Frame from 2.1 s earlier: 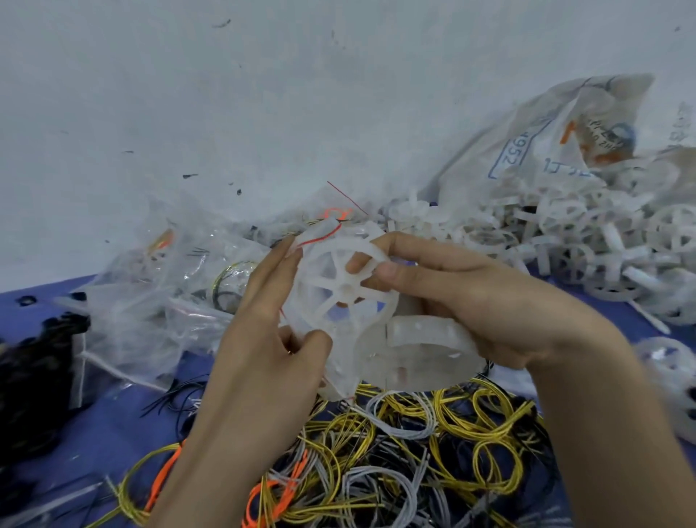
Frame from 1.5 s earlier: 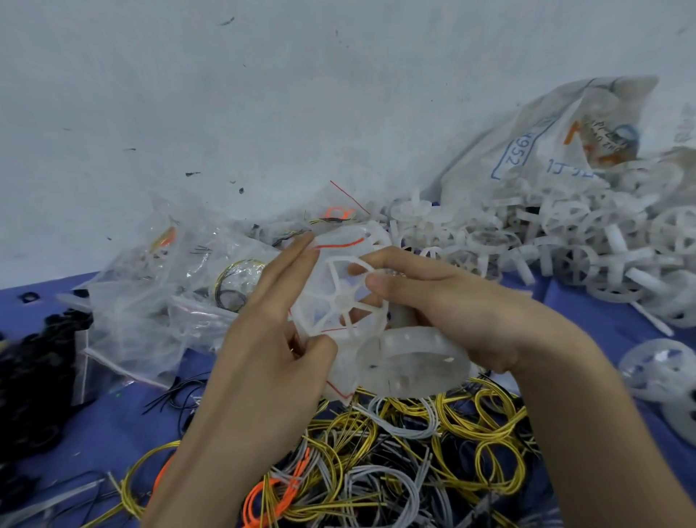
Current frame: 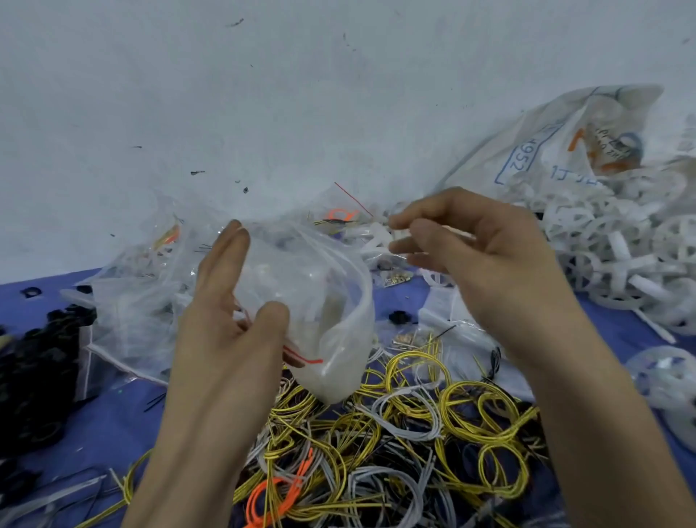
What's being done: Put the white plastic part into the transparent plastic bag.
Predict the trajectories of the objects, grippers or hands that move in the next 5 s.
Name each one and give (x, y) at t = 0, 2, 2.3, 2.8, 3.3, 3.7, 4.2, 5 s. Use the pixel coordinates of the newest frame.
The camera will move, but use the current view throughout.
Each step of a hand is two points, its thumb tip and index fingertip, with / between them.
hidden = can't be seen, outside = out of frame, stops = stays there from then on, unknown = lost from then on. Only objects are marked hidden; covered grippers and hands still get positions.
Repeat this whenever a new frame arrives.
transparent zip bag with red seal: (310, 307) hidden (66, 502) outside outside outside outside outside
coiled yellow cable: hidden hidden (356, 485) (320, 497) (259, 518) (268, 509) (271, 511) hidden
coiled yellow and black cables: hidden hidden hidden hidden outside outside (498, 465) (365, 442)

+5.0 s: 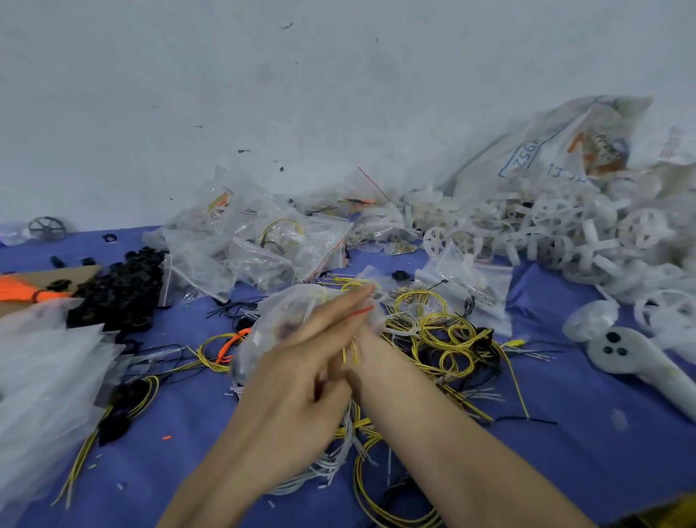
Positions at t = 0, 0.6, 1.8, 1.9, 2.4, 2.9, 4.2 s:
transparent zip bag with red seal: (285, 324) (335, 271) (317, 329) (318, 331) (302, 321) (305, 301) (308, 319)
coiled yellow and black cables: (360, 299) (303, 282) (306, 333) (307, 350) (315, 309) (310, 306) (317, 307)
left hand: (333, 383)/(391, 310) (304, 283)/(321, 216) (280, 236)/(317, 190) (285, 237)/(328, 200) (252, 226)/(282, 256) (269, 256)/(246, 260) (287, 259)/(298, 218)

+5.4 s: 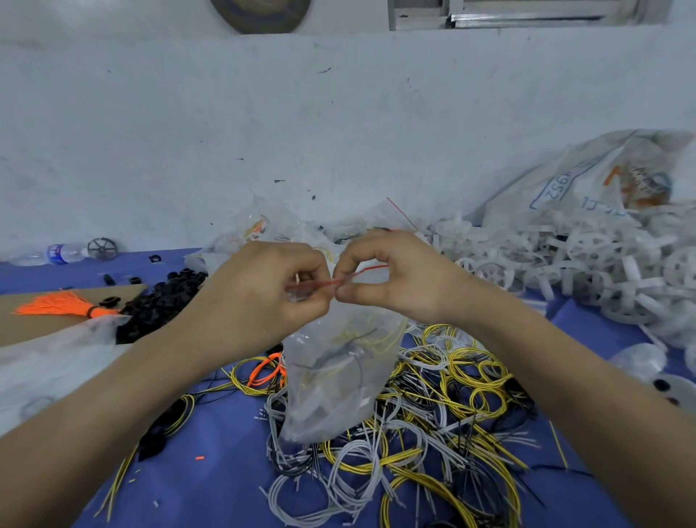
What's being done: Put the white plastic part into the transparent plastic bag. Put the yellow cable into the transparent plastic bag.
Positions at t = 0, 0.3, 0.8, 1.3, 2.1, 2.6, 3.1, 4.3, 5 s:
transparent zip bag with red seal: (339, 357) (335, 359) (336, 363) (335, 365) (320, 377) (318, 381) (311, 387) (326, 211) (306, 255)
coiled yellow and black cables: (353, 346) (349, 348) (352, 349) (354, 352) (349, 362) (351, 367) (348, 371) hidden hidden
transparent zip bag with red seal: hidden hidden hidden hidden hidden hidden hidden (42, 402) (29, 390)
left hand: (329, 291)/(322, 301) (327, 293)/(321, 303) (343, 293)/(333, 306) (342, 298)/(326, 307) (341, 310)/(316, 318) (352, 307)/(329, 317) (359, 307)/(328, 318) (152, 355)/(150, 346) (111, 358)/(109, 352)
right hand: (331, 289)/(330, 285) (331, 286)/(333, 283) (341, 289)/(340, 287) (345, 290)/(345, 286) (346, 301)/(343, 297) (352, 304)/(356, 298) (367, 302)/(382, 304) (332, 206)/(322, 226) (330, 282)/(316, 295)

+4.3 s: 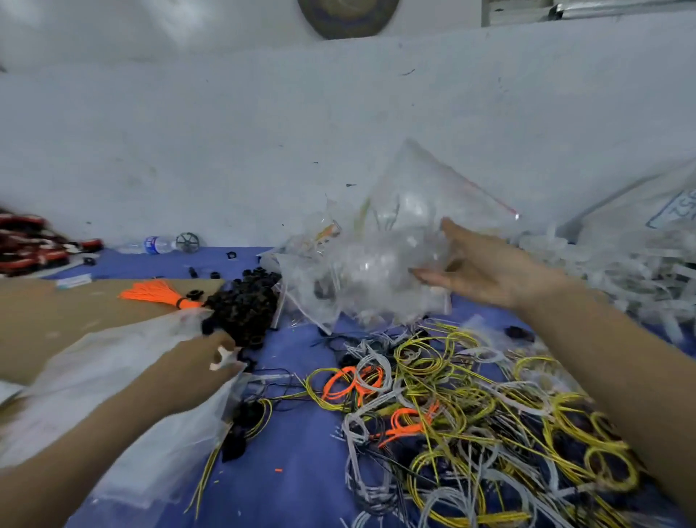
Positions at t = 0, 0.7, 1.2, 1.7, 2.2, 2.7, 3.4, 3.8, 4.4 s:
transparent zip bag with red seal: (419, 223) (401, 262) stops
transparent zip bag with red seal: (147, 392) (137, 379) (450, 333) (495, 363) (495, 369) (476, 370) (483, 360) (500, 346) (484, 351)
left hand: (240, 357)/(237, 348) (202, 354)/(201, 348) (450, 286)/(448, 271) (420, 347)/(418, 338) (429, 331)/(431, 344) (447, 326)/(454, 332) (391, 282)/(407, 295) (337, 338)/(336, 340) (262, 369)/(267, 352)
right hand: (433, 219)/(416, 239) (425, 303)/(403, 314) (467, 295)/(441, 289) (523, 297)/(509, 293) (499, 295)/(518, 299) (437, 331)/(453, 345) (473, 330)/(483, 343) (522, 317)/(521, 329) (488, 319)/(493, 334)

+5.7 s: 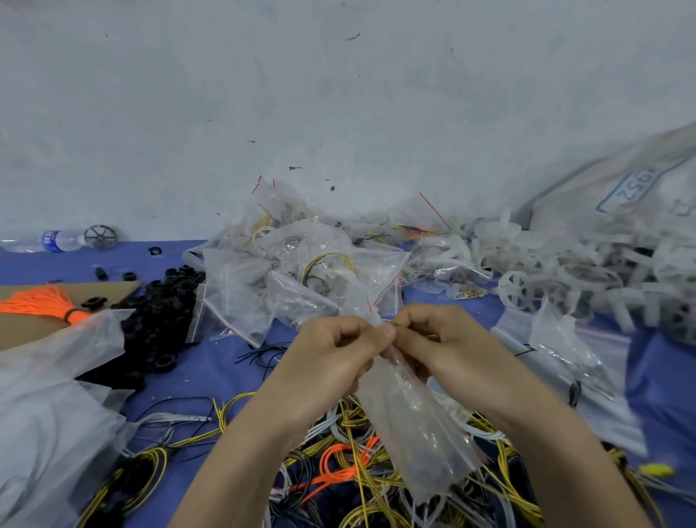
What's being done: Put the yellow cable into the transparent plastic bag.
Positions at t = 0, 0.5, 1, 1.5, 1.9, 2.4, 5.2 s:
transparent zip bag with red seal: (408, 408) (388, 405) (397, 400) (416, 378) (382, 353) (353, 365) (443, 343)
left hand: (393, 327)/(397, 362) (390, 321)/(381, 356) (347, 336)/(342, 319) (430, 366)/(405, 352) (405, 374)/(349, 360) (340, 338)/(319, 347) (436, 333)/(464, 329)
right hand: (382, 329)/(388, 357) (379, 344)/(394, 369) (387, 342)/(403, 363) (429, 304)/(446, 327) (475, 288)/(473, 312) (467, 380)/(472, 384) (622, 283)/(624, 279)

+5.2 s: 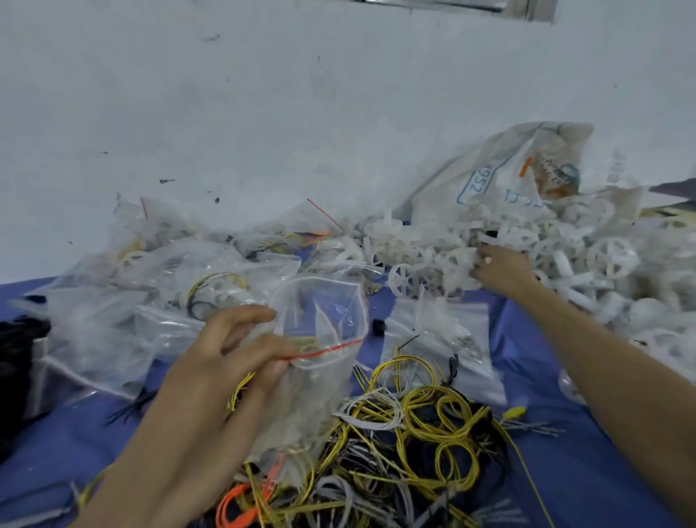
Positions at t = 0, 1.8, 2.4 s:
transparent zip bag with red seal: (308, 365) (291, 383) (284, 398)
white plastic spoked wheels: (465, 267) (339, 268) (282, 307)
left hand: (302, 355)/(326, 346) (286, 363)/(308, 362) (271, 351)/(291, 351)
right hand: (475, 265)/(477, 260) (395, 304)/(355, 270) (313, 313)/(298, 294)

